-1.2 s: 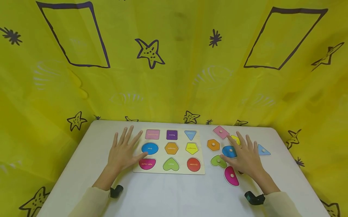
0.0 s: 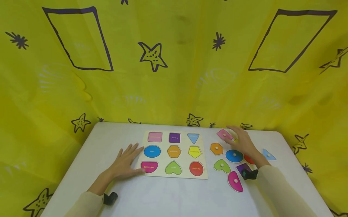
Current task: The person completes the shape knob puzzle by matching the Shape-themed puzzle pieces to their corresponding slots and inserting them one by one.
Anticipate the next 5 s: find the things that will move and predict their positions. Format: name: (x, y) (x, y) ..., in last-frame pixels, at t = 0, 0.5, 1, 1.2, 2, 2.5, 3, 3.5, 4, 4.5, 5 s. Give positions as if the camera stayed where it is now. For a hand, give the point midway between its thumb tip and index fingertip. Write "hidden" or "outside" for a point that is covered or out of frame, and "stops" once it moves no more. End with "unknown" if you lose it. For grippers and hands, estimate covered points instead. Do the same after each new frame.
pink rectangle puzzle piece: (225, 135) (224, 135) (225, 135) (224, 135) (222, 131) (210, 131) (191, 131) (172, 131) (159, 135) (155, 137) (154, 137)
right hand: (228, 133) (227, 135) (228, 136) (228, 135) (225, 131) (213, 131) (193, 131) (173, 132) (161, 135) (157, 137) (156, 138)

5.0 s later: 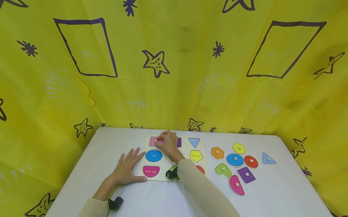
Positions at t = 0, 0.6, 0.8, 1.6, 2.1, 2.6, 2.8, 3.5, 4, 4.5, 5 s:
right hand: (158, 142) (158, 142) (158, 142) (188, 138) (215, 143) (241, 162) (246, 167) (248, 173) stops

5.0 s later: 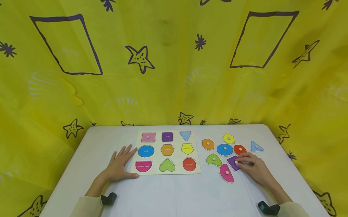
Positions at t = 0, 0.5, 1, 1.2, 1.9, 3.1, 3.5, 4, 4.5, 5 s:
purple square puzzle piece: (235, 163) (236, 163) (236, 152) (235, 148) (225, 137) (200, 128) (190, 128) (182, 129) (175, 131) (169, 135)
right hand: (238, 163) (239, 163) (240, 153) (239, 148) (229, 137) (203, 129) (193, 128) (185, 129) (178, 131) (171, 135)

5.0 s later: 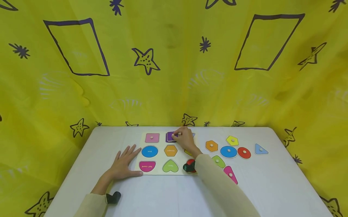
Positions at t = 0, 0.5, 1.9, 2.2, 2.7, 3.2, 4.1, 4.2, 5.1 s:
right hand: (175, 136) (173, 137) (175, 137) (184, 134) (205, 134) (221, 139) (260, 141) (263, 143) (265, 150)

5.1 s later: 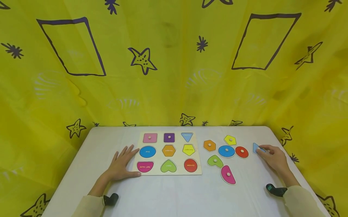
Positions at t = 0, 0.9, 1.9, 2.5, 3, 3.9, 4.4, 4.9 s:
light blue triangle puzzle piece: (257, 149) (257, 149) (258, 144) (251, 133) (238, 126) (214, 125) (201, 127) (192, 131)
right hand: (263, 149) (263, 150) (263, 144) (255, 133) (244, 126) (219, 126) (205, 128) (196, 131)

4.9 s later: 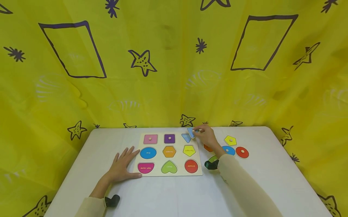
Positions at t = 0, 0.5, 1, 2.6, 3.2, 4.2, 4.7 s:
light blue triangle puzzle piece: (192, 131) (188, 137) stops
right hand: (196, 132) (191, 136) (190, 137) (196, 135) (215, 140) (230, 148) (230, 150)

